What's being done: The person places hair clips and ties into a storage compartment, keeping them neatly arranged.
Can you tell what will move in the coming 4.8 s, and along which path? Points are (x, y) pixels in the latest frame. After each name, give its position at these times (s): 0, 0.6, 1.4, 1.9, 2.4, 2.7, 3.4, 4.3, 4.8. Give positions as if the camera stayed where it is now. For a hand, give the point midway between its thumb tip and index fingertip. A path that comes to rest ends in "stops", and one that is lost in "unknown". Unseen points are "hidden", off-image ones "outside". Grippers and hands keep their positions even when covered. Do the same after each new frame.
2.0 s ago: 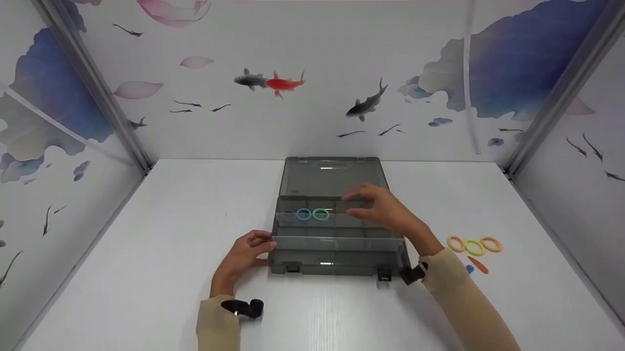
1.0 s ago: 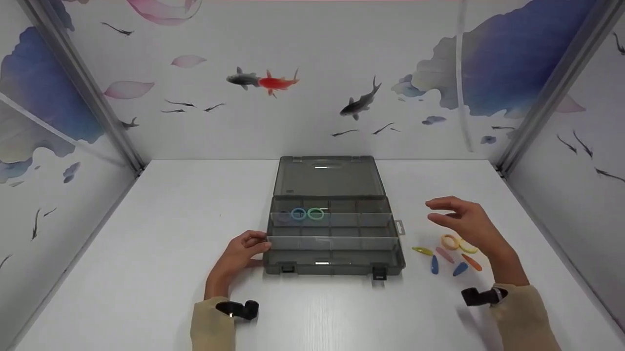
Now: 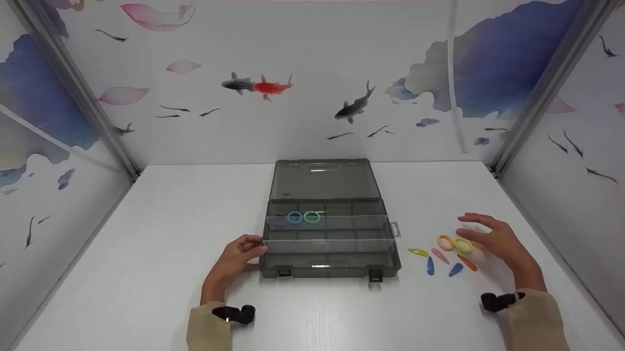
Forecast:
peach hair tie: (445, 243) (445, 243) (445, 241) (446, 240) (443, 228) (437, 223) (404, 207) (347, 199) (337, 200)
right hand: (460, 226) (452, 238) (447, 242) (448, 242) (445, 230) (438, 224) (408, 209) (350, 203) (340, 205)

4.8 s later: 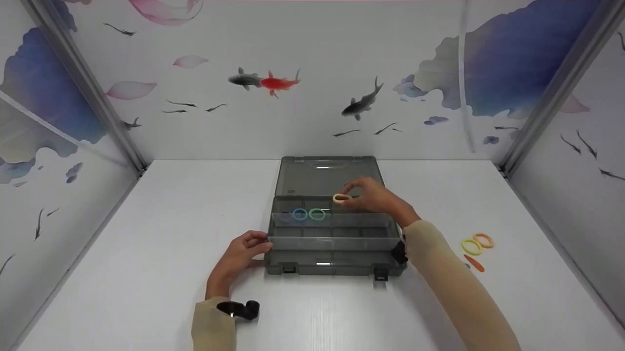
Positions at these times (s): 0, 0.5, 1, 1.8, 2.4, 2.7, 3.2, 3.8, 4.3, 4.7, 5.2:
peach hair tie: (343, 198) (340, 204) (338, 207) (336, 215) stops
right hand: (346, 203) (344, 208) (343, 210) (346, 203) (378, 209) (396, 207) (432, 201) (466, 204) (482, 219) (487, 231) (487, 237)

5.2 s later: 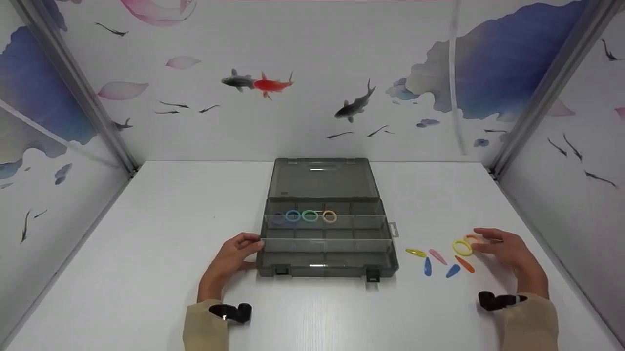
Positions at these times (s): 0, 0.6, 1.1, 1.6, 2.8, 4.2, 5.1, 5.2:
orange hair tie: (474, 241) (474, 240) (473, 239) (471, 238) (446, 195) (353, 201) (350, 205) (349, 205)
right hand: (477, 238) (477, 242) (476, 241) (475, 237) (449, 198) (355, 206) stops

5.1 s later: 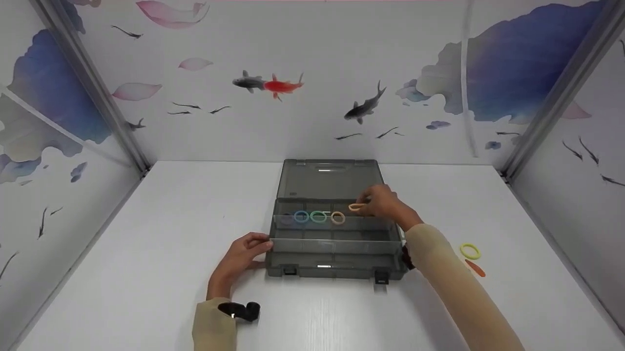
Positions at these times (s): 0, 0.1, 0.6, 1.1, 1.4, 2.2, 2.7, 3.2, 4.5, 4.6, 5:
orange hair tie: (358, 207) (358, 207) (355, 220) stops
right hand: (361, 210) (361, 211) (362, 207) (374, 203) (394, 214) (428, 224) (449, 231) (467, 244) (472, 251) stops

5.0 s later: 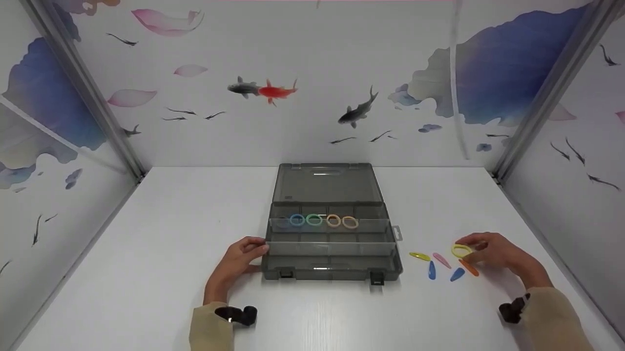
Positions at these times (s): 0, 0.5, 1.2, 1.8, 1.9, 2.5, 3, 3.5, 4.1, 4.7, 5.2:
yellow hair tie: (462, 251) (459, 249) (461, 249) (448, 231) (442, 226) (413, 214) (389, 207) (373, 204) (371, 208) (366, 223) (366, 223)
right hand: (463, 253) (461, 251) (461, 252) (449, 233) (443, 229) (415, 217) (392, 210) (376, 208) (374, 211) (375, 206) (393, 210)

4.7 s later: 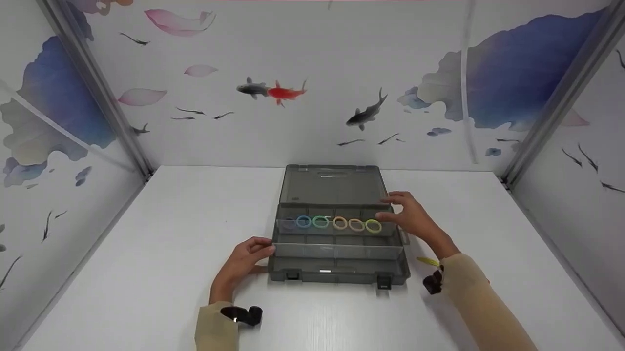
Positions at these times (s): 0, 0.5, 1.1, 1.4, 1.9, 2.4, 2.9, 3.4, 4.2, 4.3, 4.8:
right hand: (383, 209) (401, 214) (423, 232) (429, 241) (431, 258) stops

